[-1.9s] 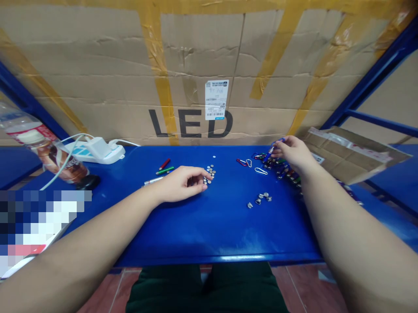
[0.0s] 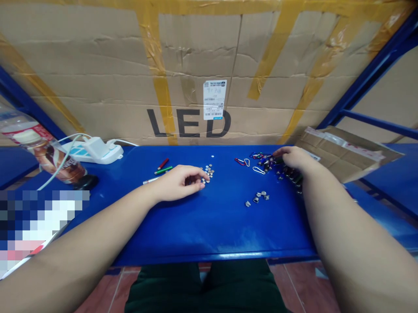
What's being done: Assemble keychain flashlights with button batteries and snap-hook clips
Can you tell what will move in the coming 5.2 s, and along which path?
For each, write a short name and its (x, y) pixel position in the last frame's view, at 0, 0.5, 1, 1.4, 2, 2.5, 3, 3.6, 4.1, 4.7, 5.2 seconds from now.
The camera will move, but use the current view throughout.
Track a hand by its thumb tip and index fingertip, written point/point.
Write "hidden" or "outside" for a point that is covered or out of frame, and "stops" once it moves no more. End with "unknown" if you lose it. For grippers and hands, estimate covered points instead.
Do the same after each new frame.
blue flashlight barrel: hidden hidden hidden hidden hidden hidden hidden hidden (180, 164) (191, 163) (194, 168)
red snap-hook clip: (240, 162) (240, 162) (240, 162) (240, 162) (240, 162) (236, 163) (230, 163) hidden hidden hidden hidden
silver snap-hook clip: (259, 170) (259, 170) (259, 170) (259, 170) (259, 170) (247, 170) (236, 170) (235, 171) hidden hidden hidden
left hand: (204, 186)/(209, 182) (204, 185)/(209, 182) (205, 185)/(209, 182) (203, 182)/(207, 179) (201, 181)/(204, 178) (201, 182)/(205, 179) (191, 167)/(194, 166) (180, 168)/(180, 162) (182, 166)/(182, 165) (195, 167)/(197, 160) (198, 174)/(202, 168)
right hand: (283, 158)/(272, 156) (267, 156)/(264, 154) (269, 160)/(265, 159) (262, 156)/(256, 153) (257, 163)/(245, 161) (255, 170)/(243, 162) (239, 164)/(234, 162) (248, 159)/(245, 159) (226, 167)/(222, 166) (218, 176)/(211, 176) (217, 175)/(211, 174)

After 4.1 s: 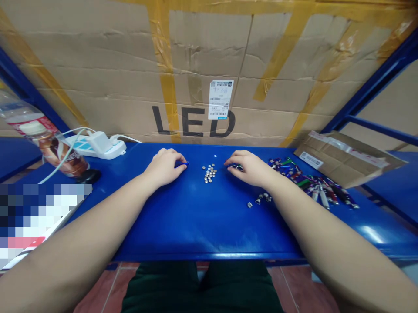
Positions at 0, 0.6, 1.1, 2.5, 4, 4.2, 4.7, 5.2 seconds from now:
blue flashlight barrel: (184, 163) (195, 161) (198, 167) (199, 174) (199, 176) (200, 176) (200, 175) (197, 170)
silver button battery: hidden hidden hidden hidden (213, 175) (208, 177) (207, 177) (203, 171)
left hand: (185, 164)/(185, 163) (199, 165)/(200, 158) (202, 172)/(206, 167) (205, 179)/(209, 176) (205, 181)/(208, 177) (207, 181)/(208, 177) (207, 181)/(209, 177) (203, 175)/(204, 172)
right hand: (230, 167)/(225, 166) (221, 176)/(214, 176) (220, 175)/(214, 173) (220, 175)/(216, 174) (214, 176)/(215, 177) (211, 178)/(212, 180) (211, 179)/(210, 181) (215, 176)/(206, 175)

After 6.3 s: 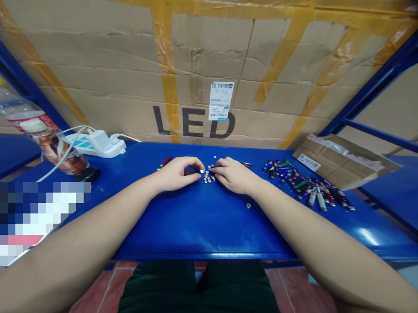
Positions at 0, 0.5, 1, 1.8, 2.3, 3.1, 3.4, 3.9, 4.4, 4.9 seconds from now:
silver button battery: hidden (218, 180) (220, 184) hidden hidden (225, 257) (230, 211) (206, 178) (205, 178) hidden
left hand: (202, 175)/(204, 173) (201, 176)/(203, 172) (201, 176)/(203, 173) (202, 176)/(203, 173) (201, 178)/(203, 174) (202, 178)/(204, 174) (203, 180)/(204, 176) (204, 185)/(206, 180) stops
right hand: (215, 174)/(209, 171) (222, 183)/(218, 184) (224, 184)/(221, 187) (222, 186)/(220, 188) (218, 215)/(216, 213) (229, 258)/(233, 270) (232, 214)/(232, 219) (207, 180)/(206, 182) (210, 181)/(205, 182) (223, 174)/(219, 175)

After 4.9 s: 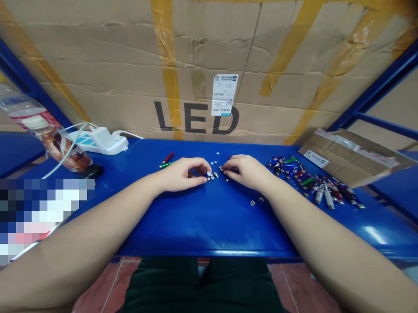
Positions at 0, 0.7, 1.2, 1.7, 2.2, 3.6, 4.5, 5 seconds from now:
blue flashlight barrel: (204, 174) (205, 175) (204, 175) (208, 173) (206, 171) (213, 175) (209, 174) (207, 177)
silver button battery: (221, 169) (218, 175) (209, 175) hidden hidden hidden hidden hidden
left hand: (207, 181)/(210, 175) (208, 182)/(210, 177) (209, 182)/(210, 177) (210, 179)/(211, 173) (207, 177)/(212, 168) (214, 176)/(214, 181) (217, 177)/(220, 174) (220, 179)/(215, 181)
right hand: (226, 172)/(222, 172) (221, 174)/(223, 178) (213, 177)/(212, 180) (220, 175)/(214, 167) (251, 179)/(247, 178) (223, 178)/(220, 177) (218, 171)/(223, 182) (216, 179)/(223, 187)

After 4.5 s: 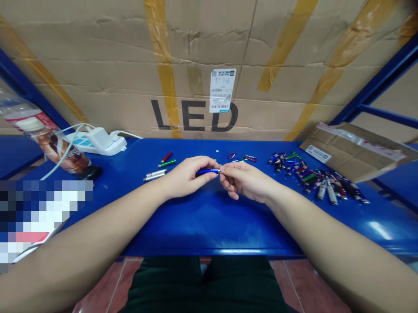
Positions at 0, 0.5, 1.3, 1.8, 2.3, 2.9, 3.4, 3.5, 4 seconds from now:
blue flashlight barrel: (208, 171) (205, 174) (211, 183) (213, 178) (211, 175) (215, 175) (216, 169) (216, 169) (212, 167)
silver flashlight end cap: (220, 170) (217, 175) (217, 183) (218, 179) (221, 173) (221, 174) (220, 170) (220, 170) (226, 166)
left hand: (216, 174)/(219, 171) (218, 177)/(214, 178) (227, 178)/(210, 183) (221, 176)/(210, 184) (220, 177)/(216, 179) (221, 180)/(215, 182) (220, 171)/(213, 176) (220, 171)/(213, 177) (218, 175)/(218, 167)
right hand: (216, 168)/(222, 179) (215, 176)/(222, 185) (217, 185)/(222, 193) (214, 181)/(222, 189) (216, 171)/(224, 182) (217, 172)/(228, 185) (220, 175)/(230, 185) (220, 174)/(232, 185) (224, 165)/(234, 177)

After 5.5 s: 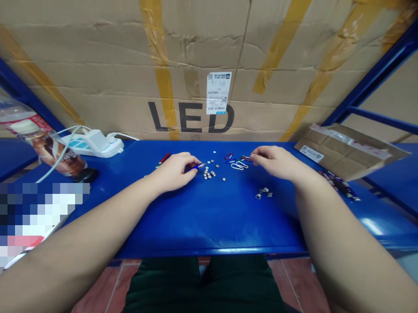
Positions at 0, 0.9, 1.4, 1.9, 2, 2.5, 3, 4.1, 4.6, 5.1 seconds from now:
blue flashlight barrel: (197, 166) (188, 159) (193, 166) (197, 169) (197, 169) (197, 168) (197, 169) (206, 168) (205, 169) (212, 169)
blue snap-hook clip: (229, 156) (229, 156) (229, 156) (228, 157) (228, 157) (227, 158) (243, 154) (215, 157) (214, 158) (231, 161)
silver flashlight end cap: (202, 164) (192, 151) (198, 159) (202, 162) (203, 162) (202, 161) (202, 163) (210, 164) (210, 164) (222, 164)
left hand: (198, 170)/(203, 166) (194, 160)/(192, 156) (200, 167)/(199, 162) (204, 170)/(204, 164) (204, 170)/(204, 165) (203, 169)/(203, 163) (201, 170)/(206, 155) (216, 175)/(213, 166) (213, 173)/(209, 167) (208, 175)/(211, 169)
right hand: (251, 157)/(252, 163) (251, 162)/(252, 165) (237, 161)/(232, 159) (229, 164)/(225, 165) (229, 164)/(224, 164) (232, 159)/(223, 158) (243, 153)/(242, 150) (214, 165)/(215, 154) (211, 168)/(211, 159) (236, 156)/(234, 156)

